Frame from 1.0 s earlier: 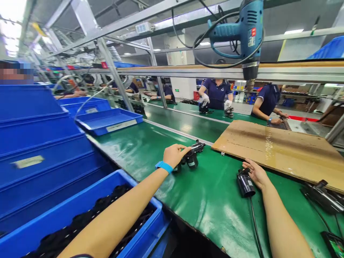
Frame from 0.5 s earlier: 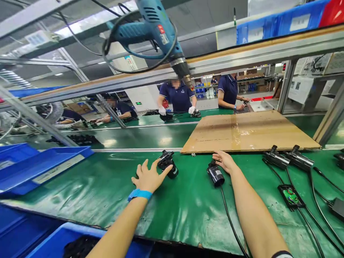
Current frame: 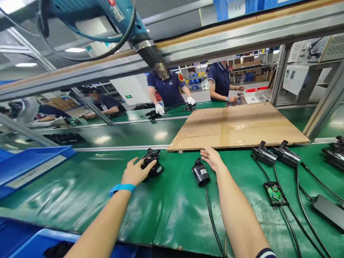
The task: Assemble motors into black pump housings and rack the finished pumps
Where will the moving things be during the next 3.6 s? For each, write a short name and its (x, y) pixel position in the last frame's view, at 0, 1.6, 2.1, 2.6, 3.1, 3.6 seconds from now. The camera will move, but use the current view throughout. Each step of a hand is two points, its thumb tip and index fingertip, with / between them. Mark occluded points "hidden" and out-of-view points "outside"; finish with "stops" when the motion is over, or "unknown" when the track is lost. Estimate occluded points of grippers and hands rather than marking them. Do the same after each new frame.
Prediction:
black pump housing: (152, 158) (193, 152) stops
black pump housing: (154, 168) (184, 151) stops
right hand: (205, 147)/(203, 148) (204, 146)/(207, 144) (202, 153)/(200, 150) (202, 158)/(201, 154) stops

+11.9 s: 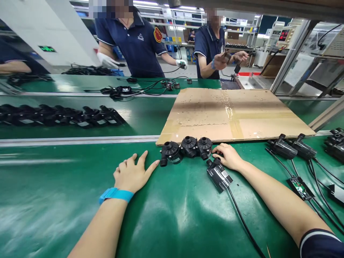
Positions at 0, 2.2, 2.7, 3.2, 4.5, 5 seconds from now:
pair of black pump housings: hidden (27, 174) (9, 175) stops
pair of black pump housings: hidden (113, 117) (113, 117) (124, 118) (91, 159) (91, 159)
black pump housing: hidden hidden hidden hidden (131, 134) (140, 142)
left hand: (156, 160)/(144, 151) (16, 162)/(13, 155) (119, 111)/(99, 109) (130, 118)/(125, 112) (112, 123)/(105, 126) (150, 146)/(142, 137)

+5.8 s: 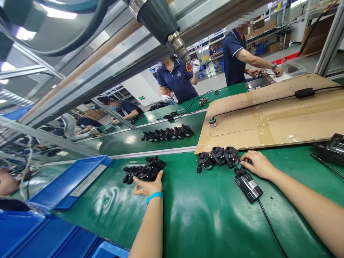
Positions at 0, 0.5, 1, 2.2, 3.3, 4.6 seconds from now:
pair of black pump housings: (185, 131) (185, 131) hidden (168, 158) hidden hidden
pair of black pump housings: hidden hidden hidden (191, 129) (189, 127) (151, 185)
motor with green circuit board and cable: (213, 122) (213, 122) (213, 122) (213, 122) (212, 121) (213, 130)
motor with green circuit board and cable: hidden hidden hidden hidden (209, 117) (211, 127)
left hand: (160, 170)/(133, 176) (174, 155)/(168, 151) unknown
right hand: (242, 162)/(241, 163) (241, 162)/(241, 162) (240, 162)/(240, 161) (239, 161)/(235, 155) (216, 123)/(215, 117) (212, 138)/(208, 127)

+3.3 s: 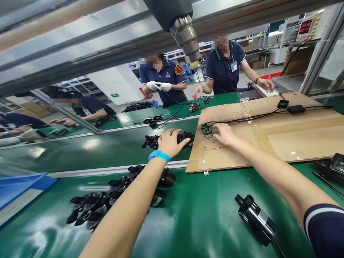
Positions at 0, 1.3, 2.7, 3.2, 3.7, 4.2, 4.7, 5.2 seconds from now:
pair of black pump housings: (183, 139) (129, 250) (152, 219) (152, 219) hidden hidden hidden hidden
pair of black pump housings: (152, 142) (152, 142) (152, 142) (152, 142) (182, 136) (188, 135) (179, 136) (167, 219)
motor with green circuit board and cable: (207, 132) (209, 142) (207, 227) stops
motor with green circuit board and cable: (205, 128) (207, 139) (193, 219) stops
left hand: (187, 140)/(180, 131) (147, 219)/(131, 241) (157, 157)/(155, 157) (170, 154)/(164, 155) (186, 137)/(179, 139) (188, 133)/(184, 130) (177, 134)/(169, 134) (154, 218)/(150, 210)
right hand: (214, 135)/(212, 128) (209, 152)/(205, 139) (224, 180)/(220, 164) (228, 175)/(225, 160) (224, 166)/(223, 153) (221, 165)/(220, 154) (224, 164)/(222, 152) (251, 170)/(242, 162)

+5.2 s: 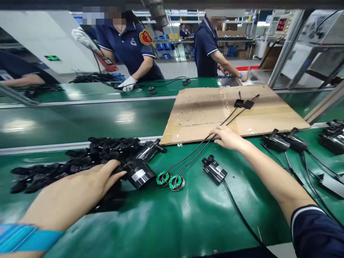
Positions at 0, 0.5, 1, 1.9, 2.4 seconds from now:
pair of black pump housings: (137, 174) (127, 183) (127, 183) (126, 183) (139, 178)
motor with green circuit board and cable: (177, 183) (176, 180) (176, 221) (190, 199) (199, 214)
motor with green circuit board and cable: (163, 178) (172, 176) (181, 206) (190, 194) (192, 196)
left hand: (123, 171)/(119, 170) (184, 180)/(179, 167) (176, 216)/(190, 192) (145, 186)/(123, 185) (145, 179)/(153, 164)
right hand: (215, 141)/(210, 135) (211, 138)/(211, 136) (262, 181)/(277, 187) (203, 208)/(183, 199) outside/(189, 216)

